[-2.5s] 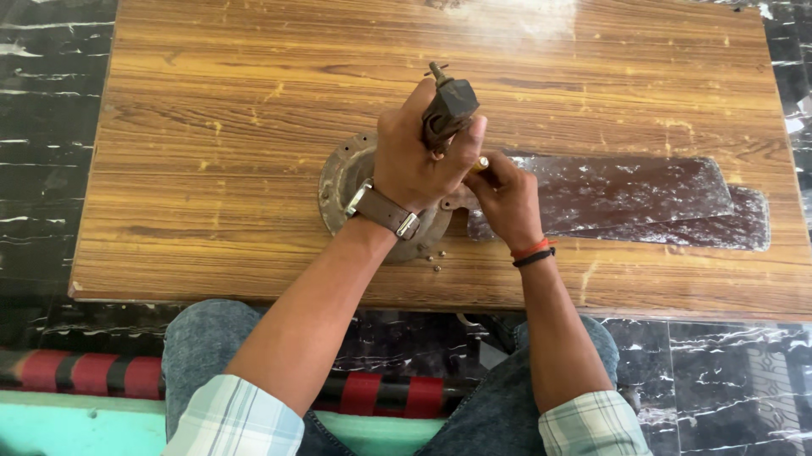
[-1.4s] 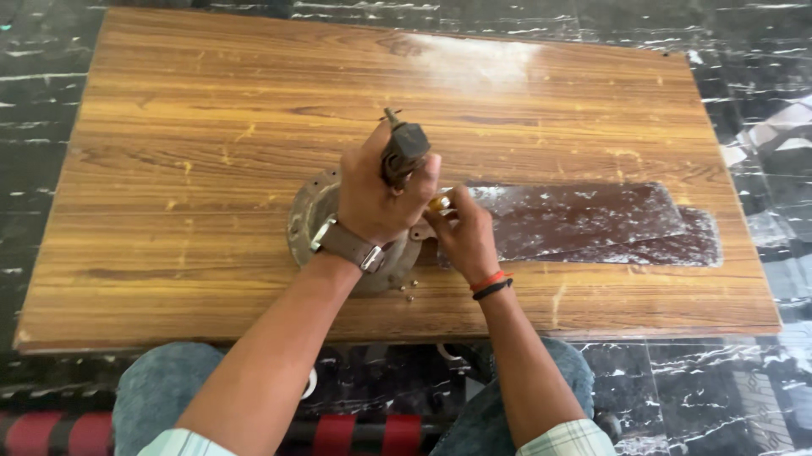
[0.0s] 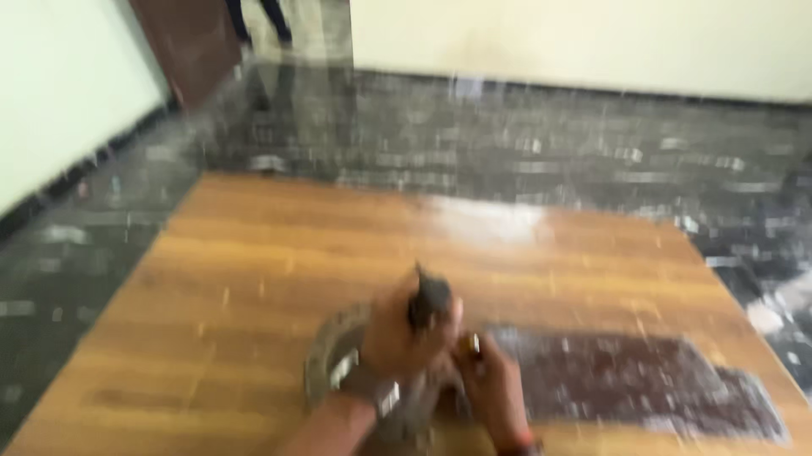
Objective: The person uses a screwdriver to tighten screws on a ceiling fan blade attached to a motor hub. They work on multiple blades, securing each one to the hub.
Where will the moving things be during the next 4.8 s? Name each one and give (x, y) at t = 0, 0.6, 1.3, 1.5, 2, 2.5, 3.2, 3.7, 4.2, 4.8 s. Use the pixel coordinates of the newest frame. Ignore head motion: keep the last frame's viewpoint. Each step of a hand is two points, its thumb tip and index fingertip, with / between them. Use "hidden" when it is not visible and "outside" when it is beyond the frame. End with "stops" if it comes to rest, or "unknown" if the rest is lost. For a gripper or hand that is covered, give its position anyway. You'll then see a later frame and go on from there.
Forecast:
yellow-handled screwdriver: (469, 345) (469, 295) (471, 321) (474, 322) (470, 314) (475, 312) (469, 310) (466, 310) (469, 312) (457, 381)
left hand: (467, 317)/(457, 320) (460, 258)/(446, 254) (459, 280)/(445, 278) (459, 280)/(442, 279) (460, 274)/(444, 273) (463, 275)/(449, 269) (466, 270)/(451, 267) (463, 269)/(450, 266) (464, 268)/(449, 266) (457, 259)/(445, 255)
right hand: (455, 356)/(463, 347) (452, 295)/(464, 289) (455, 323)/(472, 312) (456, 325)/(481, 298) (460, 320)/(471, 291) (468, 317)/(479, 294) (460, 318)/(470, 294) (462, 317)/(467, 304) (461, 319)/(469, 304) (446, 383)/(442, 372)

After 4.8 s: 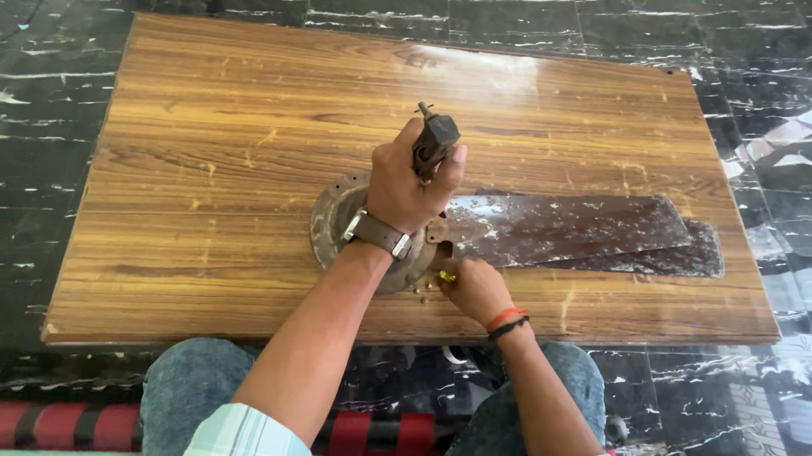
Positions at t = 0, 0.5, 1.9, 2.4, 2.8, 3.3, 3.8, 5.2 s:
yellow-handled screwdriver: (448, 276) (438, 282) (440, 249) (444, 241) (443, 242) (443, 244) (445, 243) (450, 246)
left hand: (461, 148)/(445, 143) (468, 150)/(446, 149) (472, 157)/(453, 156) (469, 157)/(448, 155) (466, 160)/(445, 158) stops
right hand: (437, 278)/(433, 269) (433, 283)/(431, 277) (449, 251)/(434, 236) (443, 250)/(439, 235) (443, 248)/(440, 235) (443, 250)/(439, 239) (432, 240)/(442, 235) (441, 247)/(440, 237)

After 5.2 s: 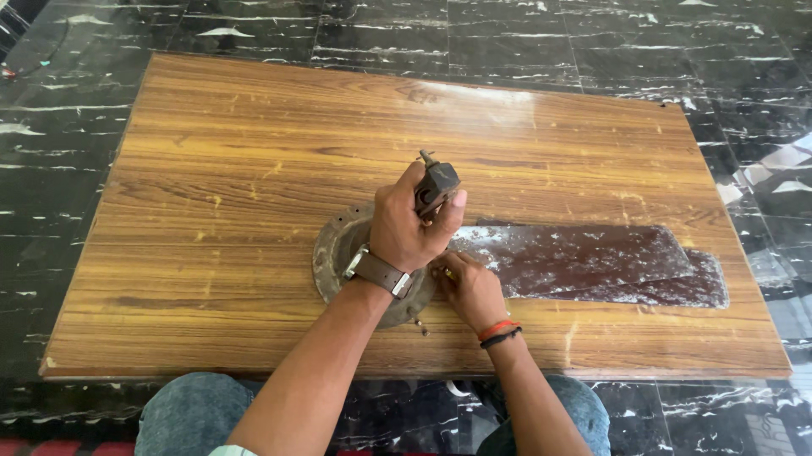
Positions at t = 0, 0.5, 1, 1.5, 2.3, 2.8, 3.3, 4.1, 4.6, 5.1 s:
yellow-handled screwdriver: (448, 272) (447, 268) (453, 270) (448, 270) (481, 255) (460, 252) (459, 245) (452, 249) stops
right hand: (439, 273)/(438, 264) (431, 266)/(438, 259) (443, 271)/(437, 260) (443, 270)/(437, 259) (503, 229)/(489, 233) (489, 235)/(473, 233) (453, 241)/(463, 216) (455, 243)/(460, 219) (453, 248)/(455, 229) (457, 249)/(458, 230)

